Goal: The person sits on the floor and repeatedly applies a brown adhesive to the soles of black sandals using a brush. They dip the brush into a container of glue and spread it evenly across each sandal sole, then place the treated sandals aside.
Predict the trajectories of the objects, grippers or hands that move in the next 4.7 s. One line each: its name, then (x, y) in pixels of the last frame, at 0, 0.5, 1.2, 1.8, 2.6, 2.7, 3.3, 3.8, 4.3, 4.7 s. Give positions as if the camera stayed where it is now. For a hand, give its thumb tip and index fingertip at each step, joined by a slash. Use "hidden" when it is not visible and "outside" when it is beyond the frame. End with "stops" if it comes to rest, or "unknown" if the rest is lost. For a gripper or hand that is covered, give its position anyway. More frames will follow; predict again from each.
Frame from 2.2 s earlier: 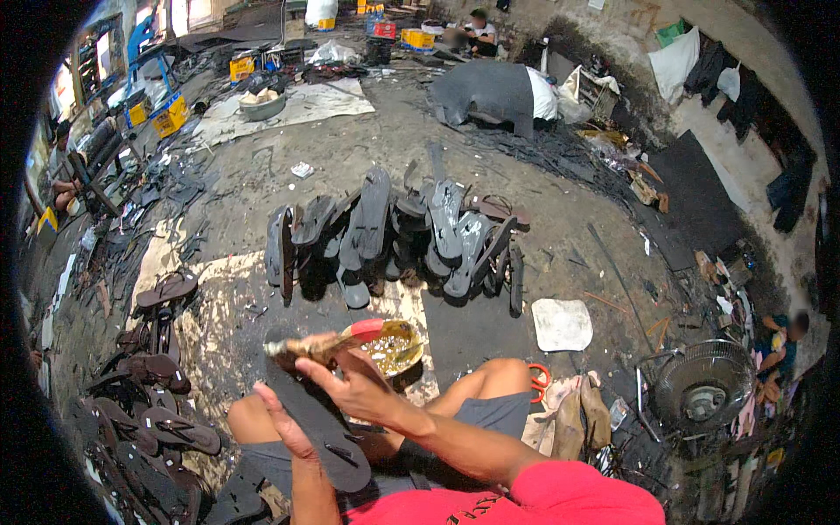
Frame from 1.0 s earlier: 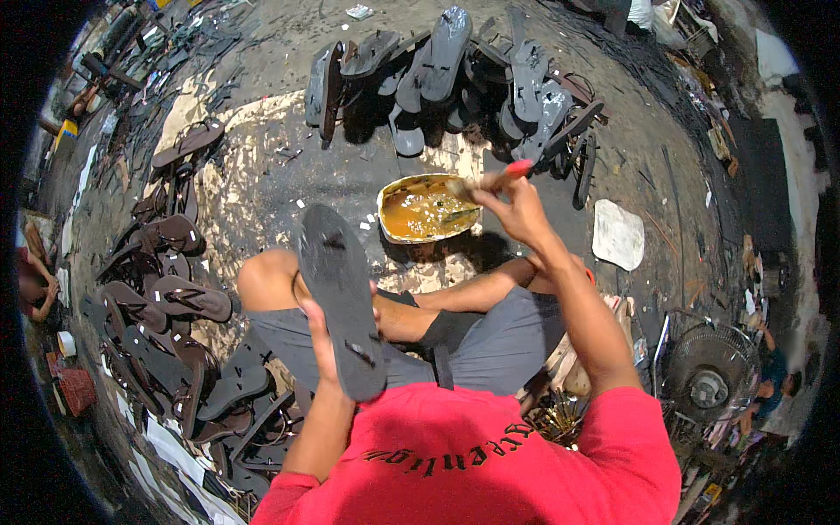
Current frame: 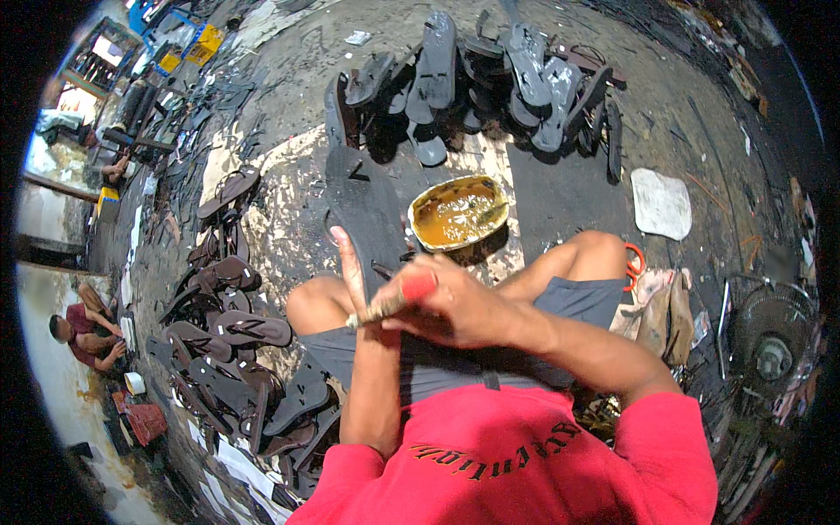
wooden glue brush with red tip: (391, 299) (624, 212) (607, 162) (508, 157) (407, 256) (407, 257) (454, 195) (543, 164) (431, 281) (413, 292)
black-soled brown sandal: (365, 223) (515, 190) (560, 45) stops
black-soled brown sandal: (252, 327) (252, 327) (252, 327) (314, 322) (379, 309) (381, 307) (402, 349) (386, 283) (357, 232) (382, 219)
left hand: (340, 235)/(392, 209) (489, 147)/(528, 158) (231, 280)/(237, 287) (310, 327)/(283, 303) (307, 304)/(354, 257) (310, 299)/(357, 252) (342, 330)/(397, 304) (343, 285)/(391, 270) (318, 230)/(370, 203) (345, 225)/(389, 205)
right hand: (398, 291)/(386, 273) (580, 239)/(576, 222) (587, 161)/(581, 159) (493, 190)/(491, 175) (384, 288)/(377, 266) (388, 280)/(380, 262) (450, 215)/(456, 199) (524, 192)/(534, 178) (409, 297)/(395, 280) (414, 310)/(404, 291)

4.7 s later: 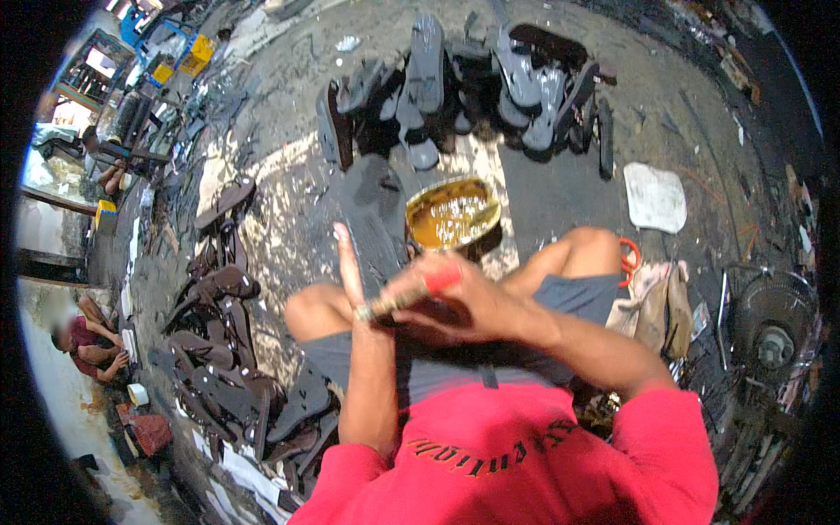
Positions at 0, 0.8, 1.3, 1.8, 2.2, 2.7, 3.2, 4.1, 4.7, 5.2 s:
wooden glue brush with red tip: (407, 294) (576, 148) (456, 193) (516, 189) (444, 202) (525, 158) (416, 261) (486, 156) (419, 219) (384, 269)
black-soled brown sandal: (375, 223) (437, 70) stops
black-soled brown sandal: hidden hidden (205, 375) (324, 360) (343, 340) (372, 319) (384, 313) (391, 368) (359, 251) (359, 238)
left hand: (339, 230)/(382, 210) (228, 342)/(240, 353) (232, 379)/(231, 367) (287, 361)/(281, 332) (372, 346)/(324, 316) (318, 296)/(347, 277) (321, 289)/(369, 256) (348, 385)/(404, 346) (314, 250)/(348, 209) (322, 245)/(379, 224)
right hand: (408, 312)/(398, 294) (557, 150)/(560, 162) (456, 208)/(465, 196) (523, 183)/(520, 170) (449, 212)/(456, 200) (480, 191)/(480, 184) (393, 282)/(382, 260) (468, 194)/(474, 184) (402, 268)/(390, 246) (396, 294)/(374, 271)

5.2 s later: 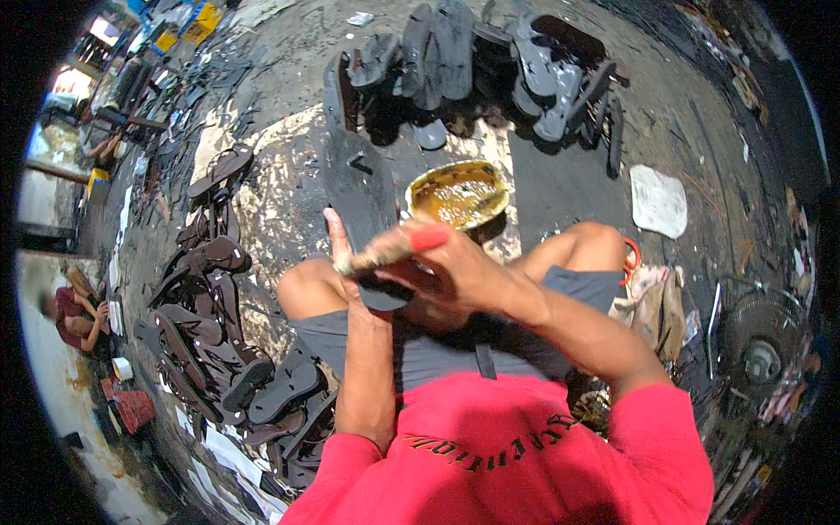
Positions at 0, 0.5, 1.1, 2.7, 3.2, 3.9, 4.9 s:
wooden glue brush with red tip: (391, 248) (583, 181) (613, 168) (386, 198) (464, 156) (451, 180) (423, 235)
black-soled brown sandal: (364, 214) (351, 178) (405, 49) stops
black-soled brown sandal: hidden hidden hidden (377, 312) (374, 309) (409, 351) (394, 204)
left hand: (325, 219)/(388, 200) (358, 214)/(369, 205) (294, 233)/(308, 219) (311, 309)/(349, 267) (312, 305)/(357, 251) (358, 345)/(410, 322) (361, 208)/(400, 196)
right hand: (401, 275)/(380, 249) (554, 185)/(550, 188) (604, 169)/(600, 174) (377, 256)/(368, 230) (421, 189)/(413, 183) (451, 189)/(460, 179) (408, 251)/(401, 234)

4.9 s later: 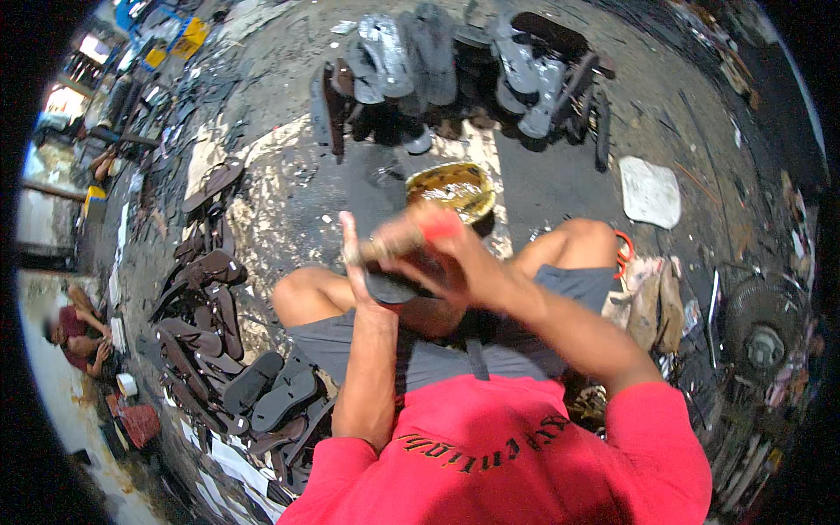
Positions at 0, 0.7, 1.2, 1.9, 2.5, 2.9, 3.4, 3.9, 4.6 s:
wooden glue brush with red tip: (407, 239) (707, 223) (522, 159) (472, 143) (515, 134) (422, 185) (378, 214) (431, 188) (421, 187)
black-soled brown sandal: (377, 210) (599, 166) (615, 156) (636, 142) stops
black-soled brown sandal: hidden hidden hidden (293, 345) (328, 313) (349, 297) (382, 303) (401, 357) (368, 221)
left hand: (347, 216)/(385, 202) (555, 121)/(550, 129) (274, 352)/(264, 346) (279, 372)/(279, 369) (358, 327)/(334, 282) (297, 269)/(337, 247) (309, 279)/(356, 242) (350, 352)/(403, 318) (322, 220)/(365, 194)
right hand: (393, 256)/(385, 239) (668, 215)/(671, 188) (532, 152)/(532, 146) (474, 172)/(476, 161) (497, 146)/(497, 137) (410, 192)/(408, 176) (373, 258)/(362, 236) (442, 192)/(450, 180) (406, 235)/(399, 221)

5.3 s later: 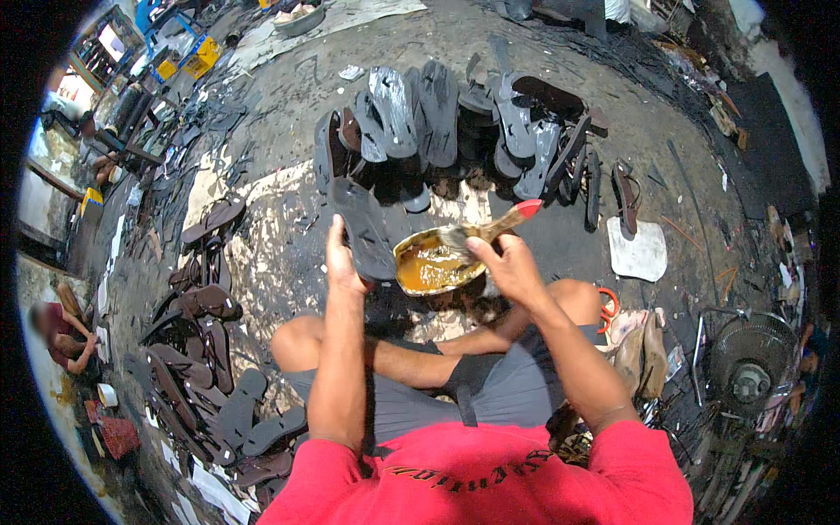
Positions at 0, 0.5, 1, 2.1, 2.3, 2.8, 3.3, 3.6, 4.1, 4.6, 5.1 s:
wooden glue brush with red tip: (488, 231) (496, 249) (495, 250) (495, 250) (495, 250) (495, 250) (529, 243) (450, 243) (515, 236) (454, 235) (394, 261)
black-soled brown sandal: (362, 228) (337, 119) (332, 122) hidden hidden hidden hidden hidden hidden hidden hidden
black-soled brown sandal: (240, 407) (240, 407) (240, 407) (240, 407) (240, 407) (245, 405) (227, 378) (289, 362) (329, 335) (350, 338) (382, 353)
pile of black sandals: (453, 131) (453, 131) (456, 134) (448, 102) stops
left hand: (334, 214)/(368, 209) (304, 166)/(302, 171) (373, 197)/(335, 169) (279, 200)/(280, 192) (243, 273)/(243, 280) (259, 425)/(235, 408) (215, 380)/(218, 373) (276, 353)/(249, 331) (338, 352)/(332, 314) (300, 312)/(336, 286) (316, 325)/(356, 295)
right hand: (471, 249)/(471, 248) (499, 251)/(504, 255) (506, 189)/(554, 167) (584, 191)/(598, 165) (559, 160)/(570, 147) (538, 221)/(531, 237) (537, 230)/(524, 228) (454, 252)/(458, 241) (528, 234)/(527, 219) (440, 246)/(439, 229) (377, 303)/(378, 281)

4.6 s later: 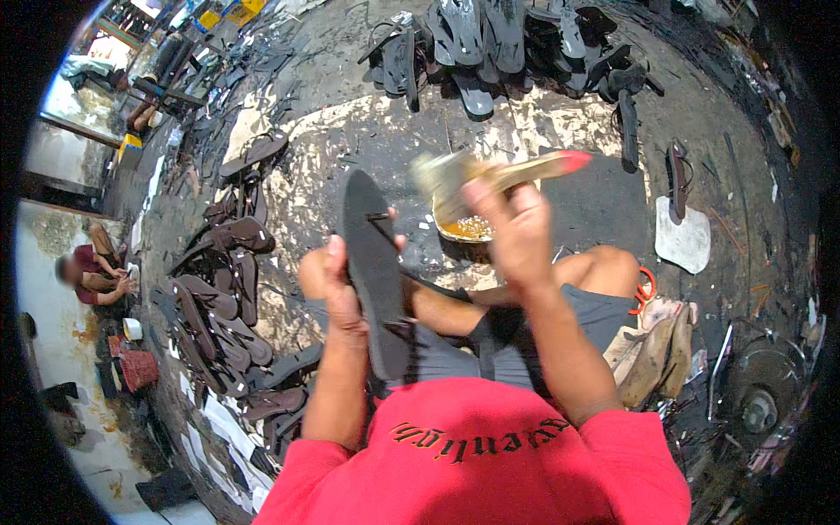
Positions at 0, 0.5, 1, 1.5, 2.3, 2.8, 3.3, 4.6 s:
wooden glue brush with red tip: (499, 177) (433, 198) (489, 216) (422, 250) (596, 217) (598, 180) (548, 165) (582, 158)
black-soled brown sandal: (377, 273) (409, 293) (373, 265) (395, 218) (542, 116) (570, 105) stops
black-soled brown sandal: (286, 367) (286, 367) (286, 367) (286, 367) (286, 367) (288, 366) (289, 365) (352, 289)
left hand: (329, 241)/(370, 219) (345, 258)/(389, 229) (345, 271)/(398, 250) (351, 221)/(401, 198) (493, 92)/(521, 114) (300, 342)/(289, 321) (279, 388)/(270, 376) (371, 313)/(362, 257)
right hand: (483, 186)/(484, 169) (410, 239)/(414, 215) (453, 233)/(456, 215) (406, 266)/(404, 238) (540, 258)/(545, 230) (573, 186)/(570, 181) (522, 177)/(520, 172) (555, 160)/(553, 154)

